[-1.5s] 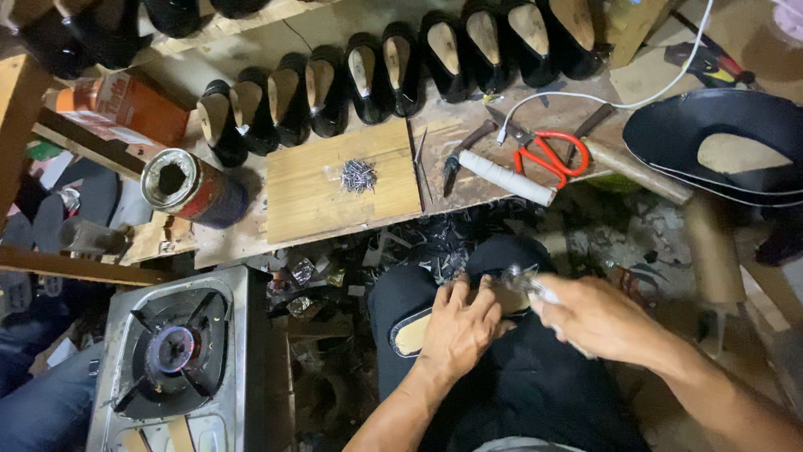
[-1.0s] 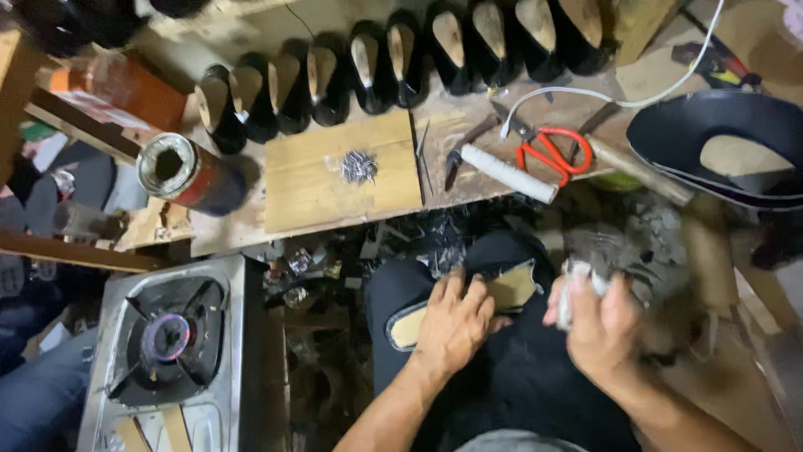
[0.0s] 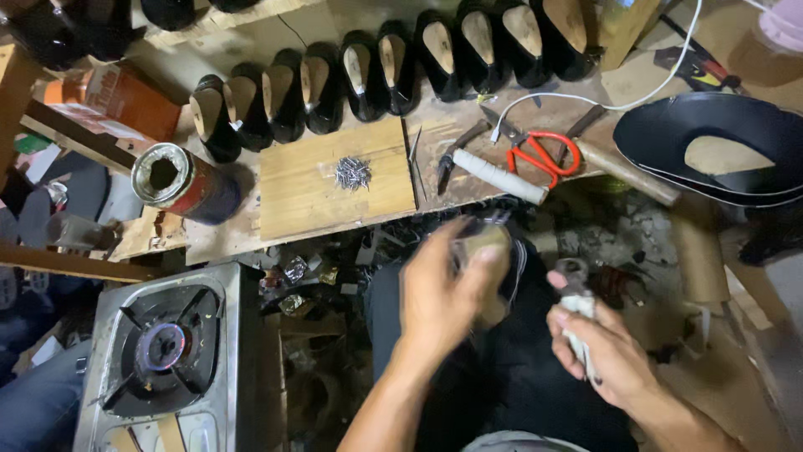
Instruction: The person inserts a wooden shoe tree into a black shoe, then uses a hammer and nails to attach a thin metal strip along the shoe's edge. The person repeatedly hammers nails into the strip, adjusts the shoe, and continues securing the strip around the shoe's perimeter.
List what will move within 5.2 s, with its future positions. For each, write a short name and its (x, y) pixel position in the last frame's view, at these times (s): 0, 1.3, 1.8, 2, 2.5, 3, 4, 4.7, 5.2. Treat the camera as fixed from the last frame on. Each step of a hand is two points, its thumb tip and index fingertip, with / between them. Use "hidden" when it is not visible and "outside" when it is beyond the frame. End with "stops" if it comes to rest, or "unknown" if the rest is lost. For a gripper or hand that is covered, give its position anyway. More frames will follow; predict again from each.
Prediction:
black shoe on wooden last: (484, 270) (454, 293) (454, 278) (453, 281) (446, 280) (498, 333) (456, 341) (508, 351) (505, 345)
lasting pliers with white-wrapped handles: (577, 310) (444, 352) (446, 343) (451, 343) (462, 340) (551, 273) (528, 322) (533, 318) (531, 325)
left hand: (483, 265)/(458, 234) (407, 345)/(402, 323) (412, 327)/(414, 305) (409, 316)/(405, 294) (410, 331)/(397, 294) (406, 366)/(418, 332) (388, 316)/(392, 264) (519, 318)/(498, 277) (495, 308)/(491, 273)
right hand: (567, 314)/(557, 280) (445, 358)/(446, 338) (456, 356)/(462, 348) (454, 354)/(454, 341) (459, 347)/(472, 349) (554, 278)/(538, 277) (532, 326)/(519, 334) (550, 325)/(517, 301) (547, 345)/(524, 300)

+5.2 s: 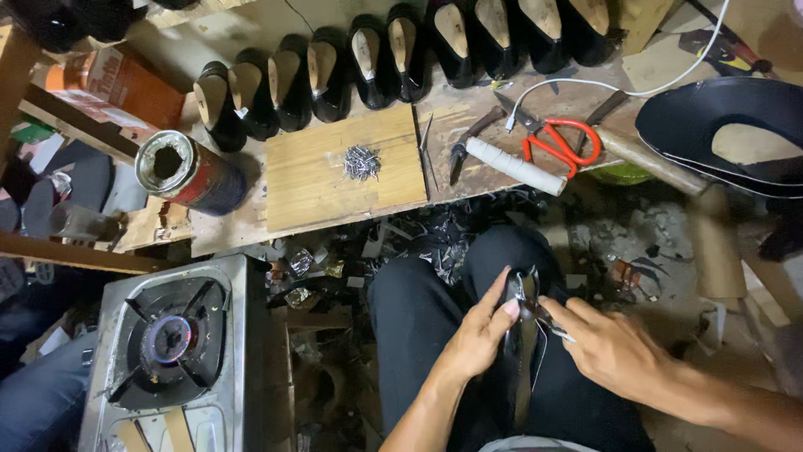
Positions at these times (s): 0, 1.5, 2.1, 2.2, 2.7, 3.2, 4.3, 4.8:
black shoe on wooden last: (524, 345) (531, 342) (532, 342) (532, 343) (537, 340) (541, 345) stops
lasting pliers with white-wrapped handles: (552, 324) (561, 300) (560, 289) (557, 292) (565, 291) (577, 293) (579, 299) (574, 302)
left hand: (515, 306)/(509, 269) (523, 296)/(522, 265) (522, 294)/(523, 264) (520, 295)/(520, 266) (523, 294)/(526, 263) (533, 299)/(528, 272) (535, 299)/(531, 272) (528, 301)/(526, 275)
right hand: (569, 346)/(544, 298) (594, 320)/(548, 274) (596, 304)/(548, 273) (599, 306)/(549, 272) (596, 302)/(571, 281) (593, 307)/(571, 289) (597, 316)/(565, 278) (590, 321)/(560, 288)

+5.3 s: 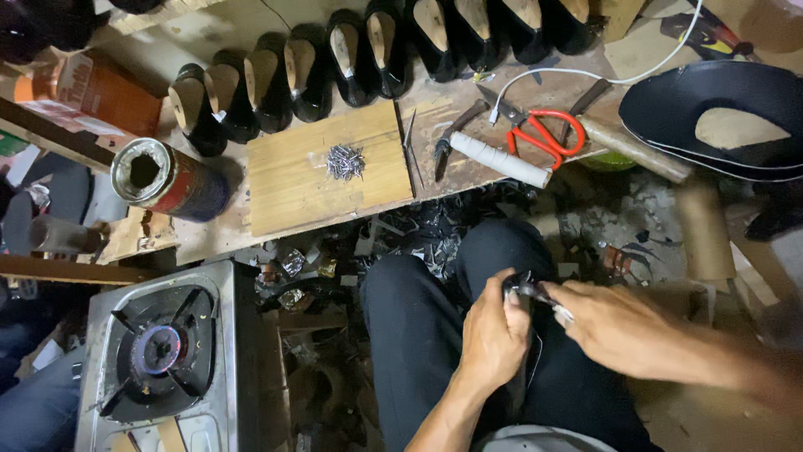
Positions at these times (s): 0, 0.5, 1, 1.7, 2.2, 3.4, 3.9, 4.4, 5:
black shoe on wooden last: (523, 345) (523, 349) (514, 353) (487, 347) (480, 329) (477, 339) (475, 329) (473, 333) (461, 333)
lasting pliers with white-wrapped handles: (556, 308) (554, 322) (544, 332) (542, 417) (537, 397) stops
hammer with white-wrapped handle: (488, 156) (488, 156) (488, 156) (488, 156) (473, 146) (512, 303) (539, 322) (509, 190) (480, 146)
left hand: (513, 296)/(510, 273) (509, 303)/(507, 278) (500, 297)/(511, 288) (463, 289)/(468, 273) (440, 257)/(467, 254) (414, 252)/(470, 249) (408, 252)/(468, 245) (467, 268)/(467, 252) (432, 272)/(438, 258)
right hand: (566, 322)/(539, 285) (558, 334)/(543, 301) (551, 344)/(541, 315) (538, 423)/(539, 378) (466, 154)/(460, 123) (501, 324)/(496, 291) (513, 331)/(507, 298) (488, 200)/(503, 171) (513, 332)/(512, 320)

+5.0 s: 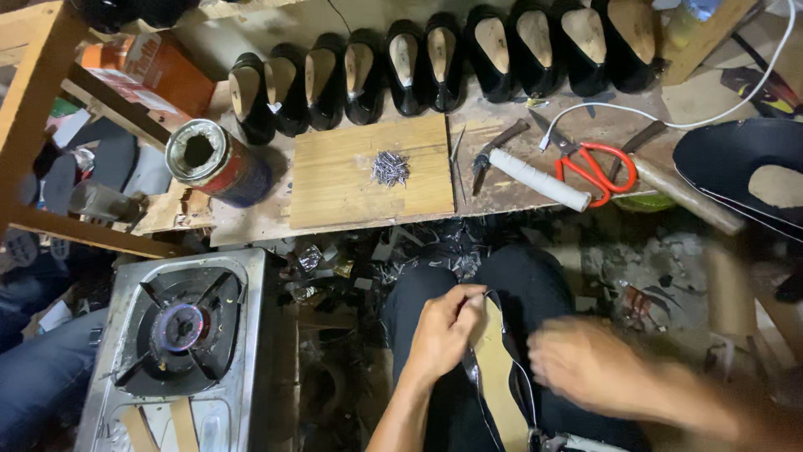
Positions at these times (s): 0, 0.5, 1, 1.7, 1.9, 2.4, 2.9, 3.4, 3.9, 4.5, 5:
black shoe on wooden last: (498, 369) (515, 378) (544, 394) (559, 392) (546, 386) (519, 345) (493, 350) (514, 375) (513, 367) (506, 363) (526, 396)
lasting pliers with white-wrapped handles: (575, 443) (597, 448) (607, 399) (608, 361) (596, 373) (559, 345) (520, 365) (576, 397) (554, 366) (538, 380) (576, 406)
left hand: (474, 303)/(480, 289) (515, 345)/(507, 304) (556, 379)/(540, 329) (567, 387)/(548, 335) (555, 375)/(536, 327) (511, 356)/(489, 295) (467, 334)/(480, 307) (512, 374)/(500, 326) (522, 380)/(502, 327) (485, 345)/(492, 316) (529, 393)/(511, 345)
right hand: (546, 374)/(545, 361) (601, 443)/(572, 430) (608, 420)/(586, 413) (634, 379)/(593, 343) (599, 387)/(577, 340) (593, 363)/(551, 303) (530, 367)/(513, 320) (588, 410)/(572, 402) (613, 381)/(544, 330) (539, 380)/(520, 330) (575, 419)/(553, 411)

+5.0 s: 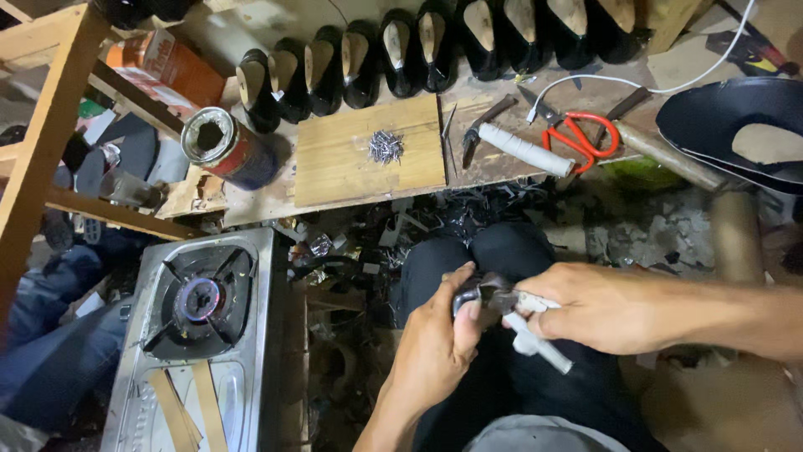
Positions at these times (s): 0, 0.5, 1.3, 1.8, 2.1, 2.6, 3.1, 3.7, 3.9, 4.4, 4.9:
lasting pliers with white-wrapped handles: (527, 316) (509, 291) (495, 313) (530, 327) (513, 309) (514, 329) (505, 334) (511, 348) (519, 358) (527, 372) (515, 379)
left hand: (477, 299)/(467, 264) (450, 282)/(464, 252) (450, 280)/(462, 263) (475, 310)/(466, 274) (466, 309)/(470, 265) (463, 299)/(463, 271) (452, 310)/(457, 289) (465, 316)/(460, 288) (475, 323)/(467, 293) (480, 343)/(469, 308) (470, 342)/(462, 318)
right hand: (529, 332)/(513, 330) (520, 304)/(487, 259) (500, 323)/(481, 274) (534, 340)/(513, 323) (529, 325)/(495, 276) (514, 340)/(491, 289) (507, 346)/(486, 293) (515, 365)/(496, 310) (528, 375)/(507, 319) (525, 391)/(512, 350) (511, 390)/(496, 350)

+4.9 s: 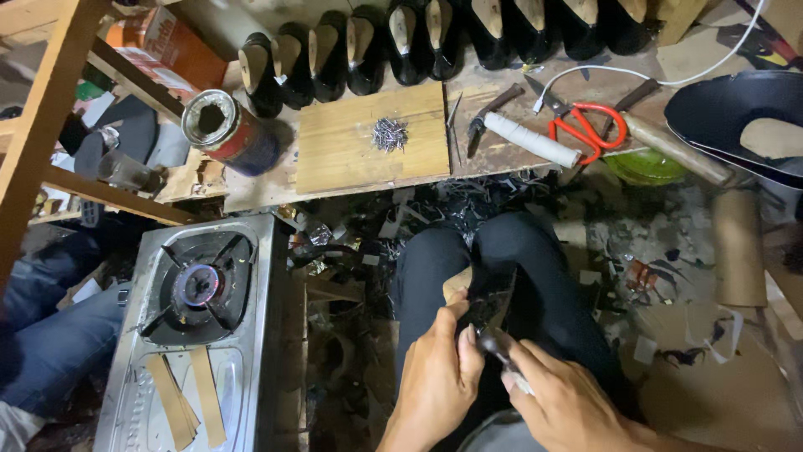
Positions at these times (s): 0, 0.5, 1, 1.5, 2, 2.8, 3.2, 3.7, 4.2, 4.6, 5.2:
black shoe on wooden last: (482, 304) (480, 304) (478, 308) (467, 302) (459, 298) (495, 294) (486, 290) (493, 296) (487, 294) stops
lasting pliers with white-wrapped handles: (514, 369) (504, 375) (516, 369) (504, 356) (505, 336) (532, 376) stops
hammer with white-wrapped handle: (519, 136) (519, 136) (519, 136) (519, 136) (519, 136) (511, 121) (568, 124) (640, 266) (594, 243) (541, 241) (585, 225)
left hand: (470, 330)/(462, 306) (467, 334)/(460, 313) (466, 347)/(458, 317) (437, 316)/(433, 306) (417, 299)/(420, 297) (492, 217)/(503, 230) (468, 199)/(495, 225) (475, 206)/(500, 233) (472, 201)/(498, 229) (469, 199)/(500, 229) (462, 200)/(497, 229)
right hand: (510, 380)/(496, 340) (503, 384)/(494, 344) (515, 385)/(519, 390) (499, 373)/(502, 368) (475, 340)/(474, 332) (511, 141)/(516, 113) (550, 144)/(570, 106) (590, 279)/(603, 248) (526, 255)/(550, 224) (521, 247)/(534, 225) (547, 235)/(553, 206)

